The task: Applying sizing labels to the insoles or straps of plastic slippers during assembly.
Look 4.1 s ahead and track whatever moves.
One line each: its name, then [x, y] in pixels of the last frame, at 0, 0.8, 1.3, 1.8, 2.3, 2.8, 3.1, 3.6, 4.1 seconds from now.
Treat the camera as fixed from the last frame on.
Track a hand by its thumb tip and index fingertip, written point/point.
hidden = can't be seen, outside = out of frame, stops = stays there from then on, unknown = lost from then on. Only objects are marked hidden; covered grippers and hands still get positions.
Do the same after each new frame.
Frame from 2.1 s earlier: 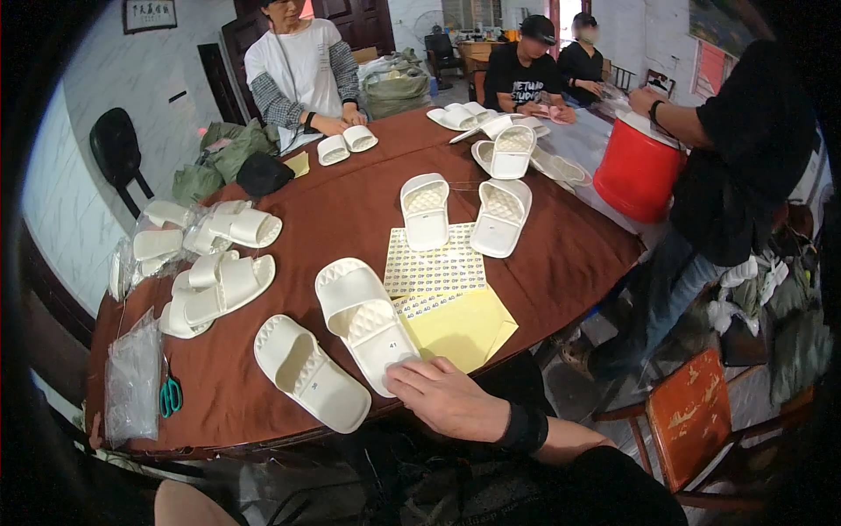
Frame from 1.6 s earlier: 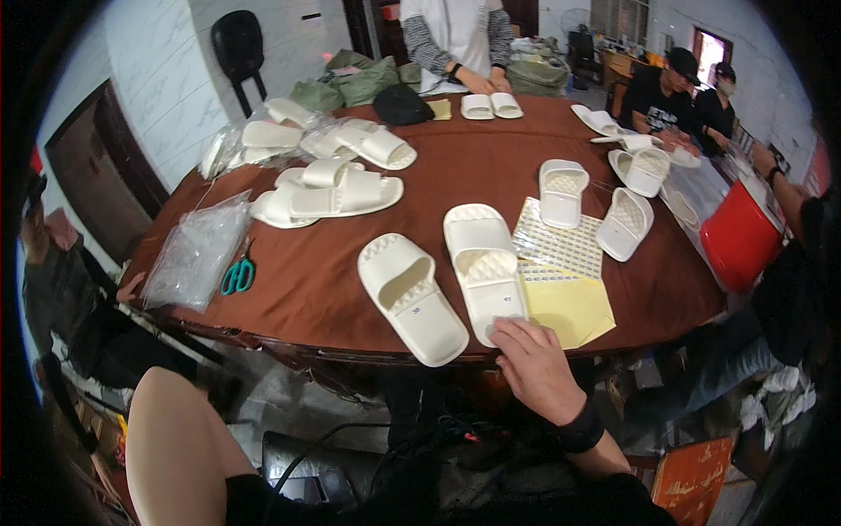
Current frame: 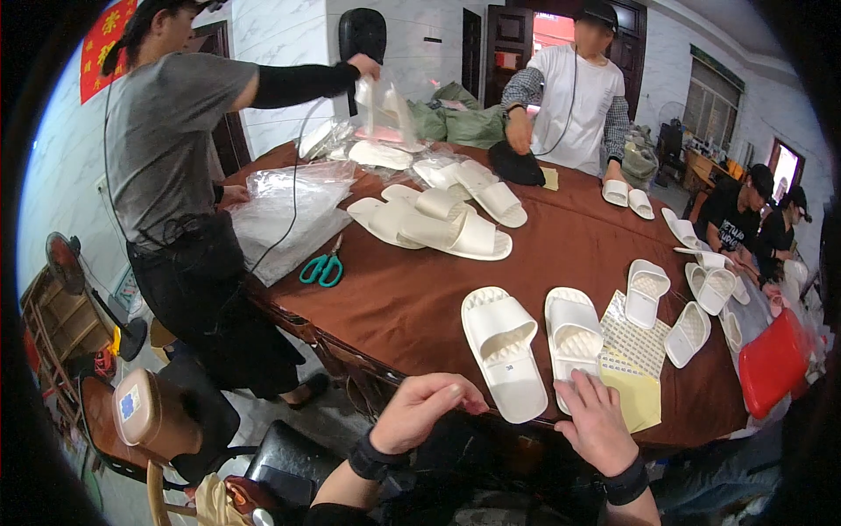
white plastic slipper: [574, 339] [564, 341] [572, 341] [537, 379] [553, 405] [567, 434] [589, 401] [555, 383] [540, 382]
left hand: [456, 381]/[474, 404] [498, 407]/[506, 423] [489, 411]/[500, 428] [504, 433]/[522, 437] [495, 452]/[500, 440] [499, 438]/[502, 424] [462, 369]/[464, 362] [466, 337]/[464, 316] [468, 339]/[466, 319]
right hand: [561, 427]/[562, 384] [574, 401]/[579, 371] [599, 402]/[608, 375] [554, 447]/[556, 425] [617, 420]/[650, 383] [630, 438]/[630, 413] [662, 416]/[658, 399] [598, 425]/[601, 398] [558, 430]/[555, 407]

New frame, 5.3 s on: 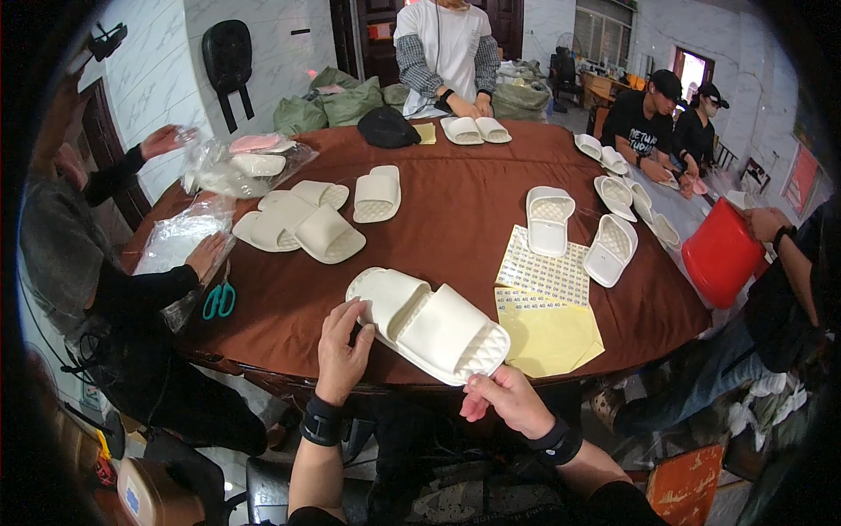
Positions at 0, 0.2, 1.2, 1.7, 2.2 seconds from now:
white plastic slipper: [445, 334] [446, 333] [455, 322] [456, 325] [566, 237]
white plastic slipper: [397, 308] [396, 307] [400, 309] [400, 310] [491, 217]
right hand: [472, 377]/[465, 389] [472, 380]/[464, 395] [481, 353]/[460, 349] [475, 362]/[456, 355] [595, 271]/[565, 265]

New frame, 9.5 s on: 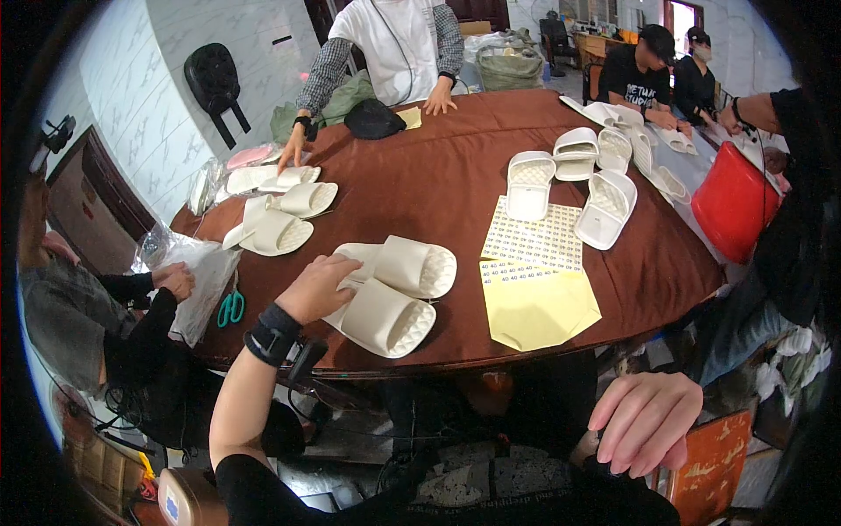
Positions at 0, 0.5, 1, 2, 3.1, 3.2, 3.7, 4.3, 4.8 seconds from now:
white plastic slipper: [374, 316] [390, 313] [434, 293] [437, 286] stops
white plastic slipper: [398, 266] [401, 263] [375, 295] [376, 279] stops
left hand: [349, 285]/[357, 261] [376, 278]/[372, 278] [386, 273]/[386, 277] [432, 362]/[421, 326] [442, 361]/[422, 323] stops
right hand: [682, 462]/[630, 469] [678, 464]/[631, 465] [671, 450]/[625, 451] [493, 274]/[488, 269] stops

